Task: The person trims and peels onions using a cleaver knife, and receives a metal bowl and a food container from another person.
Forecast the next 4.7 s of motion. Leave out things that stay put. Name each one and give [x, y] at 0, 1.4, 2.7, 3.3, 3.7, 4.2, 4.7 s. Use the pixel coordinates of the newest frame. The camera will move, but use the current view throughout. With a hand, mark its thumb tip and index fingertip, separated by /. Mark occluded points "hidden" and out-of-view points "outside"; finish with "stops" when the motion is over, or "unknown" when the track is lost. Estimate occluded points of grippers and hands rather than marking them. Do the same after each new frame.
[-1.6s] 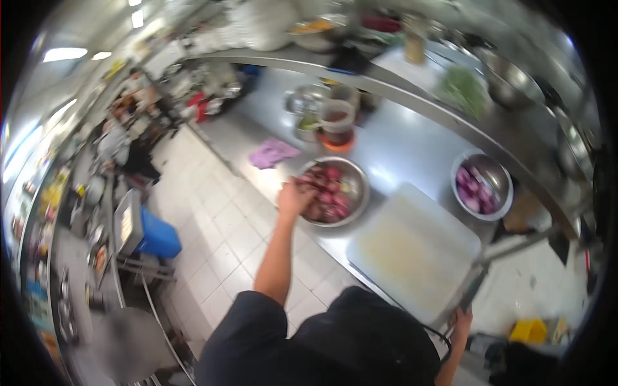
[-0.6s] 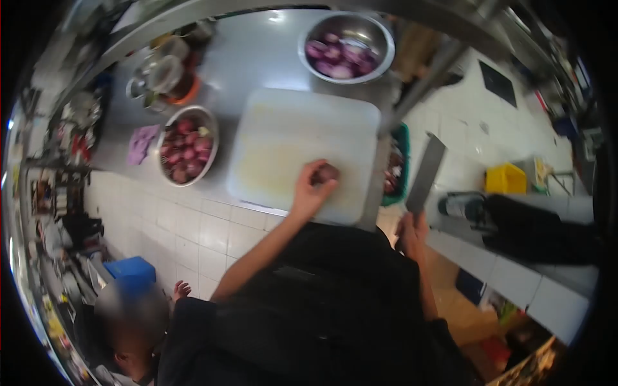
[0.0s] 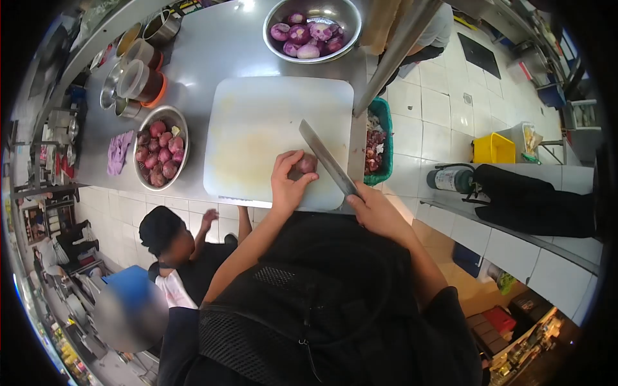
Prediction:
red onion: [304, 165] [294, 164] [309, 152] [309, 152] [307, 153] [309, 152] [301, 153]
cleaver knife: [326, 158] [303, 140] [327, 132] [318, 140] [314, 143] [308, 137] [308, 130]
left hand: [318, 174]/[302, 150] [299, 169]/[287, 149] [314, 158]/[308, 140] [312, 156]/[303, 136] [309, 158]/[300, 138] [312, 157]/[302, 138] [298, 154]/[296, 136]
right hand: [352, 197]/[348, 184] [321, 171]/[325, 156] [344, 169]/[345, 155] [337, 178]/[336, 167] [333, 182]/[333, 169] [326, 166]/[327, 155] [322, 158]/[327, 147]

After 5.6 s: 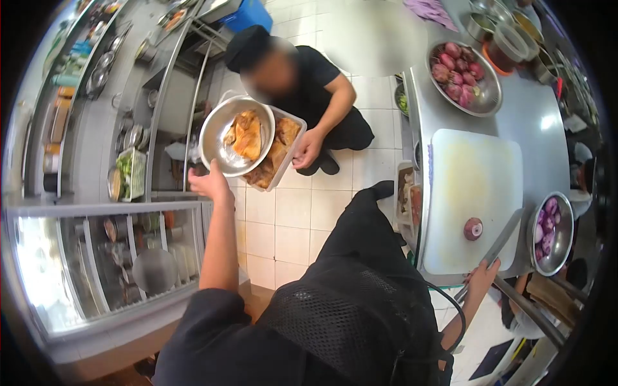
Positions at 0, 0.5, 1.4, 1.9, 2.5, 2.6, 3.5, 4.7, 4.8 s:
cleaver knife: [503, 237] [503, 237] [502, 234] [506, 233] [502, 233] [502, 232] [505, 231] [494, 252] [496, 246]
perforated metal bowl: [238, 136] [210, 159] [179, 199] [463, 103] [436, 11] [437, 14] [436, 19] stops
left hand: [210, 162]/[190, 169] [187, 178]/[185, 172] [142, 185]/[142, 183] [411, 83]/[412, 73] [429, 12]/[429, 14] [433, 20]/[434, 24] [472, 248]/[491, 223] [493, 228]/[494, 237] [489, 226]/[490, 235]
right hand: [485, 257]/[493, 251] [484, 259]/[495, 251] [486, 258]/[497, 249] [486, 263]/[496, 253] [483, 263]/[491, 253] [484, 261]/[494, 251] [488, 258]/[497, 249] [476, 253]/[476, 260] [480, 251]/[475, 258]

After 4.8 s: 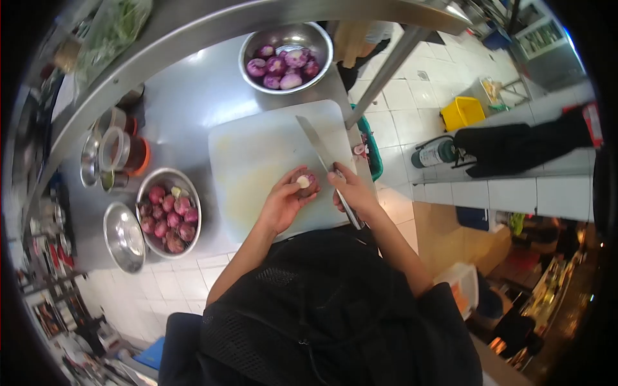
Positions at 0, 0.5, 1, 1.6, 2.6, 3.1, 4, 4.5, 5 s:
red onion: [305, 183] [301, 194] [302, 194] [301, 194] [305, 194] [360, 170] [368, 173] [374, 159] [374, 162]
cleaver knife: [317, 146] [314, 147] [312, 149] [332, 172] [366, 176] [384, 135] [378, 145] stops
left hand: [299, 182]/[307, 166] [298, 192]/[309, 179] [300, 192]/[307, 180] [303, 192]/[310, 181] [304, 188]/[307, 180] [370, 158]/[364, 149] [381, 159]/[374, 152] [383, 151]/[378, 148] [383, 156]/[380, 151]
right hand: [328, 175]/[335, 163] [323, 178]/[340, 158] [321, 179]/[337, 164] [337, 207]/[344, 193] [380, 196]/[375, 192] [402, 169]/[396, 156] [402, 161]/[385, 152] [400, 166]/[393, 147] [402, 169]/[395, 148]

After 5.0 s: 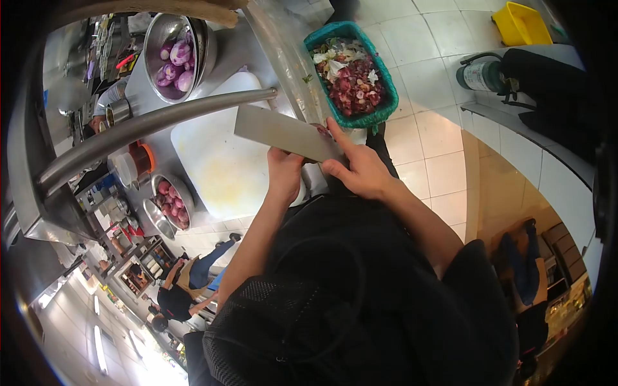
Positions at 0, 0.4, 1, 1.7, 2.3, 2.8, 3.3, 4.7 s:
red onion: [320, 131] [313, 139] [312, 137] [311, 126] [309, 122] [309, 112] [307, 114] [308, 105]
cleaver knife: [287, 134] [303, 104] [318, 99] [277, 135] [306, 85] [317, 76] [336, 68] [341, 67]
left hand: [305, 138]/[306, 128] [305, 134]/[307, 126] [306, 133]/[306, 126] [300, 134]/[297, 121] [303, 127]/[299, 112] [308, 113]/[306, 98] [316, 123]/[301, 103] [320, 116]/[302, 94]
right hand: [325, 162]/[334, 117] [339, 138]/[342, 105] [340, 122]/[338, 112] [315, 165]/[333, 113] [342, 118]/[339, 101] [353, 114]/[336, 99] [370, 98]/[357, 138] [375, 100]/[368, 146]

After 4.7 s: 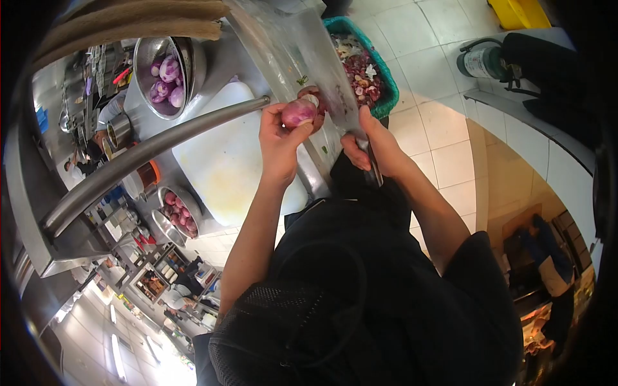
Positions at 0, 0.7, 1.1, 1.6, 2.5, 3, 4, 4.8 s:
red onion: [299, 114] [307, 105] [312, 120] [311, 132] [309, 141] [307, 131] [311, 133] [301, 145]
cleaver knife: [328, 72] [267, 102] [270, 140] [318, 92] [314, 89] [270, 152] [272, 149] [330, 78]
left hand: [313, 124]/[293, 103] [307, 119]/[297, 104] [311, 133]/[305, 112] [315, 132]/[311, 115] [306, 142]/[302, 118] [301, 139]/[304, 122] [308, 144]/[307, 123] [296, 141]/[297, 125]
right hand: [367, 105]/[364, 152] [322, 142]/[330, 94] [317, 168]/[333, 101] [344, 129]/[343, 100] [347, 118]/[332, 111] [318, 176]/[327, 110] [322, 174]/[330, 115] [364, 111]/[348, 122]

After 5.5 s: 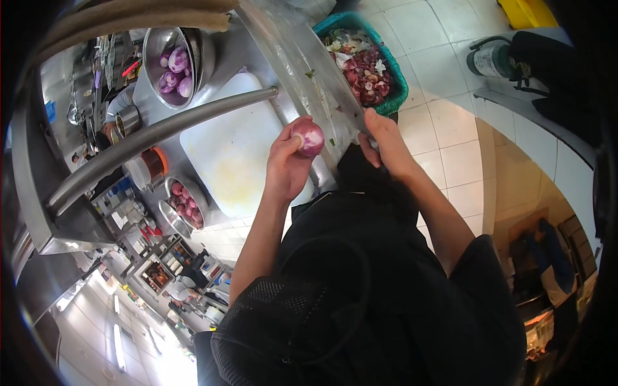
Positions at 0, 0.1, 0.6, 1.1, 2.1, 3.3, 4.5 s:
red onion: [308, 139] [310, 143] [317, 127] [319, 130] [320, 127] stops
cleaver knife: [335, 82] [333, 90] [275, 132] [275, 131] [277, 133] [275, 144] [276, 130]
left hand: [296, 133]/[305, 114] [295, 135]/[313, 116] [297, 142]/[316, 119] [300, 138]/[315, 120] [303, 136]/[315, 124] [307, 144]/[318, 127] [308, 138]/[316, 121]
right hand: [369, 106]/[345, 109] [365, 108]/[350, 104] [332, 165]/[341, 107] [325, 171]/[333, 116] [328, 169]/[334, 117] [327, 176]/[343, 111] [332, 169]/[336, 118]

